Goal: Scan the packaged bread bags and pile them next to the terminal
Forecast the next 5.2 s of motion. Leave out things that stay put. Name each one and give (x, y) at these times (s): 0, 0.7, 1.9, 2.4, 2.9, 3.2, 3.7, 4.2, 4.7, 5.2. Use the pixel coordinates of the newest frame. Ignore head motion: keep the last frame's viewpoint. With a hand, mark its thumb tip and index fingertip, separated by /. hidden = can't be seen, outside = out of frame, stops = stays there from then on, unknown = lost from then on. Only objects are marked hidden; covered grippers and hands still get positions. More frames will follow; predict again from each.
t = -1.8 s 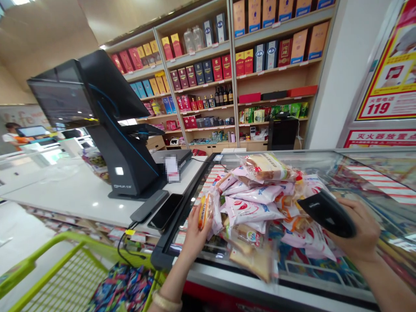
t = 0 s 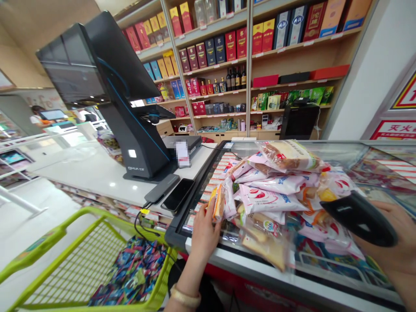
black handheld barcode scanner: (359, 218) (347, 239) (350, 204) (333, 175) (324, 172) (316, 175) (306, 186) (281, 196) (281, 197) (293, 202)
clear and orange bread bag: (216, 204) (214, 207) (188, 183) (179, 178) stops
pink and white bread bag: (229, 198) (229, 198) (229, 198) (229, 198) (228, 197) (225, 193) (207, 191) (214, 194) (216, 195) (177, 172)
left hand: (216, 219)/(214, 199) (210, 221)/(217, 218) (183, 189)/(185, 178) (183, 189)/(182, 175) (230, 221)/(224, 189) (221, 216)/(223, 193) (207, 204)/(205, 197) (209, 202)/(209, 201) (212, 204)/(212, 202) (166, 184)/(172, 172)
right hand: (346, 212)/(355, 214) (342, 241)/(329, 224) (336, 209)/(347, 202) (327, 187)/(337, 185) (317, 183)/(322, 176) (311, 187)/(314, 178) (303, 196)/(306, 195) (290, 204)/(284, 198) (287, 204)/(285, 199) (301, 207)/(291, 202)

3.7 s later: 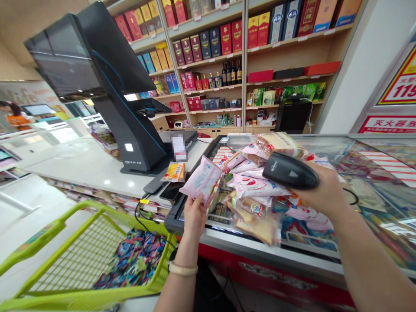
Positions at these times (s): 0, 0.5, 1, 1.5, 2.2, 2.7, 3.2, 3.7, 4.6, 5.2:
black handheld barcode scanner: (291, 172) (269, 181) (270, 183) (280, 186) (297, 188) (326, 192) (327, 194) (303, 206) (284, 202) (290, 200)
pink and white bread bag: (203, 180) (209, 181) (211, 182) (174, 165) (162, 170) stops
clear bag of brown sliced bread: (278, 145) (278, 145) (278, 145) (278, 145) (278, 145) (282, 146) (260, 128) (218, 163) (188, 162) (173, 162)
left hand: (203, 193)/(201, 187) (205, 188)/(205, 189) (208, 189)/(207, 190) (164, 176)/(169, 165) (198, 162)/(191, 143) (271, 159)/(277, 137) (227, 126)/(235, 122) (199, 176)/(205, 166) (169, 169)/(172, 159) unknown
right hand: (288, 180)/(291, 180) (276, 188)/(272, 183) (275, 188)/(273, 184) (286, 190)/(277, 186) (296, 190)/(295, 182) (323, 195)/(323, 188) (326, 198)/(326, 189) (299, 207)/(295, 196) (289, 205)/(282, 195) (293, 202)/(288, 193)

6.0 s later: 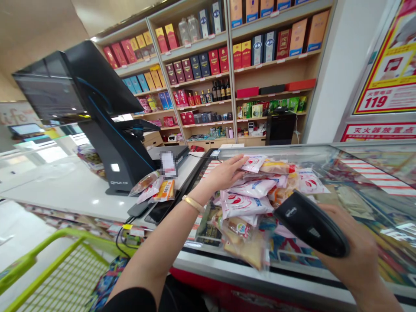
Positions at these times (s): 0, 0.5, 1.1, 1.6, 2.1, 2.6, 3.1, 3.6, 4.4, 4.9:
black handheld barcode scanner: (311, 224) (308, 223) (278, 211) (263, 211) (272, 213) (279, 214) (283, 206) (316, 195) (325, 205) (307, 217)
pink and white bread bag: (252, 164) (237, 150) (203, 187) (200, 195) (188, 193) (177, 182) (179, 187) stops
clear and orange bread bag: (276, 167) (276, 167) (276, 167) (276, 167) (276, 167) (276, 167) (276, 167) (271, 165) (274, 154) (211, 175)
left hand: (242, 173)/(249, 159) (223, 151)/(229, 152) (179, 187)/(187, 192) (181, 195)/(189, 200) (163, 197)/(175, 200) (175, 187)/(180, 180) (184, 192)/(186, 181) (260, 172)/(261, 155) (265, 157)/(266, 155) (218, 184)/(211, 176)
right hand: (308, 227)/(305, 216) (308, 227)/(305, 215) (282, 214)/(275, 206) (267, 216)/(264, 212) (275, 219)/(269, 209) (280, 221)/(276, 208) (284, 211)/(281, 200) (311, 199)/(316, 193) (324, 210)/(323, 200) (306, 223)/(300, 210)

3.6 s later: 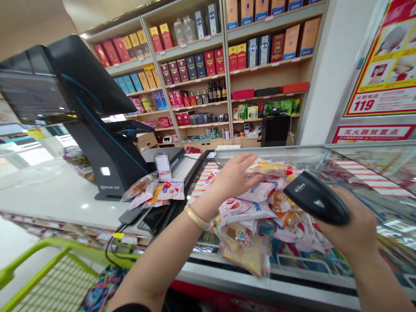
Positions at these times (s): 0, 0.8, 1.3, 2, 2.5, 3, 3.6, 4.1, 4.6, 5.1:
black handheld barcode scanner: (316, 198) (325, 209) (309, 222) (263, 248) (271, 244) (286, 234) (297, 223) (307, 229) (306, 229) (282, 218)
clear and orange bread bag: (270, 168) (272, 157) (210, 179) (207, 211) (202, 214) (162, 175) (164, 186) stops
clear bag of brown sliced bread: (246, 174) (246, 174) (246, 174) (246, 174) (246, 174) (246, 174) (246, 174) (248, 173) (224, 155) (203, 196)
left hand: (259, 176)/(259, 157) (263, 160)/(264, 157) (217, 190)/(209, 180) (210, 219)/(207, 206) (201, 218)/(199, 207) (159, 184)/(161, 174) (195, 177)/(191, 162) (230, 179)/(245, 165) (222, 167)/(218, 161) (205, 206)/(193, 198)
right hand: (311, 203)/(316, 197) (324, 214)/(323, 204) (307, 228)/(301, 215) (274, 249)/(263, 243) (279, 247)/(267, 236) (291, 238)/(281, 226) (302, 229)/(291, 215) (313, 233)/(301, 219) (309, 232)/(300, 218) (283, 225)/(278, 215)

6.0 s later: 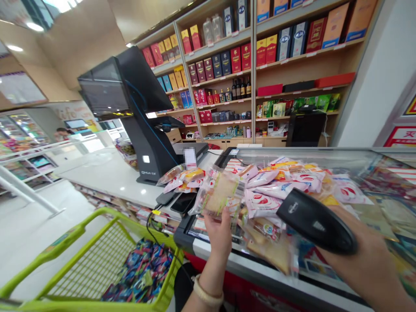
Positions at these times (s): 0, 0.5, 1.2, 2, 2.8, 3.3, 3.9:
black handheld barcode scanner: (315, 222) (319, 224) (323, 224) (328, 227) (322, 224) (303, 221) (308, 223)
clear bag of brown sliced bread: (219, 193) (179, 159) (176, 163) (172, 167) stops
clear and orange bread bag: (248, 173) (248, 173) (248, 173) (244, 173) (219, 170) (228, 197) (226, 199)
left hand: (223, 203)/(211, 198) (172, 169)/(175, 158) (181, 162)/(173, 149) (237, 184)/(237, 172) (201, 172)/(207, 171) (205, 208)/(207, 201) (202, 205)/(207, 199)
right hand: (315, 231)/(308, 215) (321, 232)/(314, 216) (327, 230)/(319, 216) (333, 234)/(324, 219) (326, 231)/(316, 215) (305, 228)/(297, 219) (304, 231)/(298, 218)

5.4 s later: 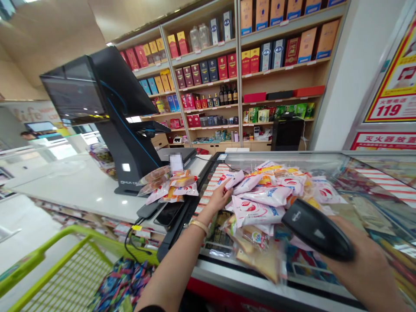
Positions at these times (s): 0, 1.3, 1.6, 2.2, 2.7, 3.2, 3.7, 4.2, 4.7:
black handheld barcode scanner: (317, 231) (300, 243) (301, 242) (311, 235) (315, 235) (317, 238) (323, 241) (321, 239) (327, 255)
pink and white bread bag: (233, 179) (215, 212) (216, 212) (182, 174) (183, 179) (177, 180) stops
pink and white bread bag: hidden (228, 182) (228, 182) (228, 182) (228, 182) (227, 181) (226, 179) (210, 170) (217, 193)
left hand: (233, 187)/(229, 185) (212, 220)/(212, 212) (212, 220)/(215, 215) (177, 183)/(182, 170) (186, 185)/(184, 172) (215, 185)/(211, 173) (226, 180)/(220, 179) (208, 168)/(210, 172) (229, 211)/(228, 202)
right hand: (319, 240)/(312, 225) (302, 251)/(291, 239) (300, 251)/(290, 241) (310, 245)/(302, 231) (311, 240)/(308, 228) (317, 241)/(307, 229) (327, 248)/(313, 231) (327, 248)/(314, 232) (329, 258)/(309, 242)

